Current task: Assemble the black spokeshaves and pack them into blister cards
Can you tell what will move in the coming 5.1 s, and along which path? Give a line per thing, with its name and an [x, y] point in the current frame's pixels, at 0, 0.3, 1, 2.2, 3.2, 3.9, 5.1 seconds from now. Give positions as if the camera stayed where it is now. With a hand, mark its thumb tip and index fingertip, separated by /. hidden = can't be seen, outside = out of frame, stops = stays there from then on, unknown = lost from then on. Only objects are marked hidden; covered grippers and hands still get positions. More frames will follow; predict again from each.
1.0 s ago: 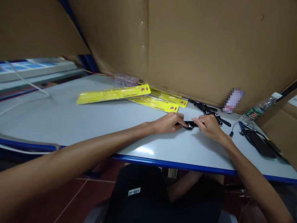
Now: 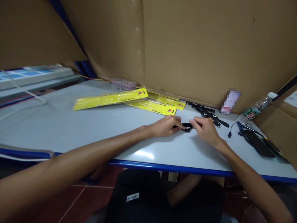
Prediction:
right hand: [188, 122]/[192, 132] [186, 123]/[190, 133] [188, 123]/[189, 132] [190, 131]/[191, 126] [190, 122]/[192, 133] [191, 124]/[190, 128] [187, 126]/[191, 133]

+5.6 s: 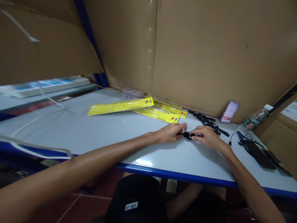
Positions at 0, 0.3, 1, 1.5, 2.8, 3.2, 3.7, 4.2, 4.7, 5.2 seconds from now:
left hand: [182, 136]/[186, 133] [182, 136]/[186, 133] [181, 134]/[184, 130] [183, 137]/[180, 135] stops
right hand: [192, 137]/[188, 135] [189, 134]/[192, 139] [196, 133]/[196, 133] [193, 138]/[195, 139] [195, 139]/[195, 140] [195, 139]/[195, 140] [195, 134]/[195, 133] [193, 135]/[193, 135] stops

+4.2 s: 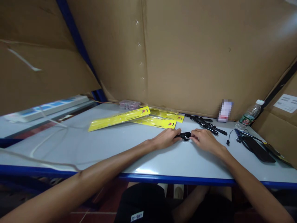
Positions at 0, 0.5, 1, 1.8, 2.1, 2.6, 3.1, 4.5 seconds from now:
right hand: [191, 138]/[191, 138] [191, 138]/[192, 138] [191, 137]/[192, 138] [188, 135]/[189, 139] [188, 134]/[189, 140] [190, 131]/[190, 137] [193, 134]/[192, 135] [194, 135]/[193, 135]

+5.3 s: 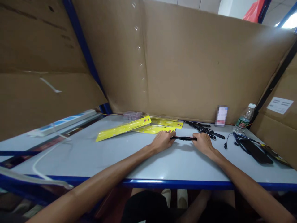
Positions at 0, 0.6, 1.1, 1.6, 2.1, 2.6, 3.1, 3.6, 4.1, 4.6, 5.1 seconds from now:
black watch with strap: [185, 138] [184, 138] [185, 139] [186, 139] [185, 138] [186, 138] [189, 146] stops
left hand: [173, 139]/[175, 138] [173, 139]/[174, 137] [174, 140]/[176, 139] [172, 139]/[173, 139] [174, 137]/[174, 136] [174, 133]/[176, 133] [175, 128]/[173, 135] stops
right hand: [193, 139]/[193, 141] [190, 138]/[191, 139] [193, 137]/[194, 138] [194, 139]/[194, 139] [195, 136]/[193, 136] [196, 133]/[198, 139] [202, 128]/[201, 131] [201, 129]/[200, 132] stops

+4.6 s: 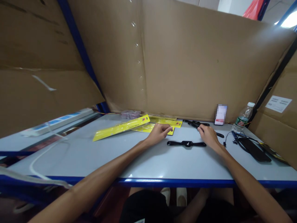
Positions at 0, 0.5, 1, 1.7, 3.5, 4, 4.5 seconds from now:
clear plastic blister shell: [122, 126] [122, 126] [122, 126] [122, 126] hidden [132, 121] [139, 116]
yellow backing card: [123, 128] [123, 128] [123, 128] [123, 128] hidden [131, 125] [127, 128]
right hand: [199, 128]/[199, 131] [199, 128]/[199, 131] [198, 128]/[199, 134] [197, 128]/[199, 135] [197, 146]/[196, 143] [197, 146]/[196, 145] [195, 147]/[196, 147]

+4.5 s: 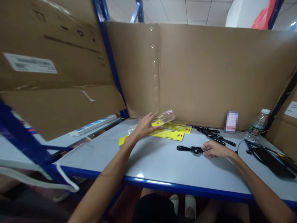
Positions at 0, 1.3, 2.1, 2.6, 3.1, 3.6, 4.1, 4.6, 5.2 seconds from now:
black watch with strap: [196, 150] [194, 150] [192, 150] [190, 150] [189, 145] [188, 153] [188, 154] stops
clear plastic blister shell: [154, 122] [195, 151] [194, 152] [191, 152] [190, 145] [189, 152] [189, 155] [188, 157] [185, 159]
left hand: [162, 126]/[160, 113] [180, 157]/[184, 142] [182, 156]/[184, 147] [177, 152]/[176, 147] [172, 147]/[176, 143] [173, 153]/[171, 157] [177, 163]/[175, 154] [185, 158]/[185, 142] [185, 161]/[184, 143]
right hand: [204, 154]/[205, 154] [207, 147]/[209, 149] [207, 159]/[205, 150] [205, 157]/[204, 151] [205, 147]/[202, 144] [206, 157]/[200, 152] [201, 154]/[198, 143] [204, 136]/[208, 143] [166, 125]/[160, 121]

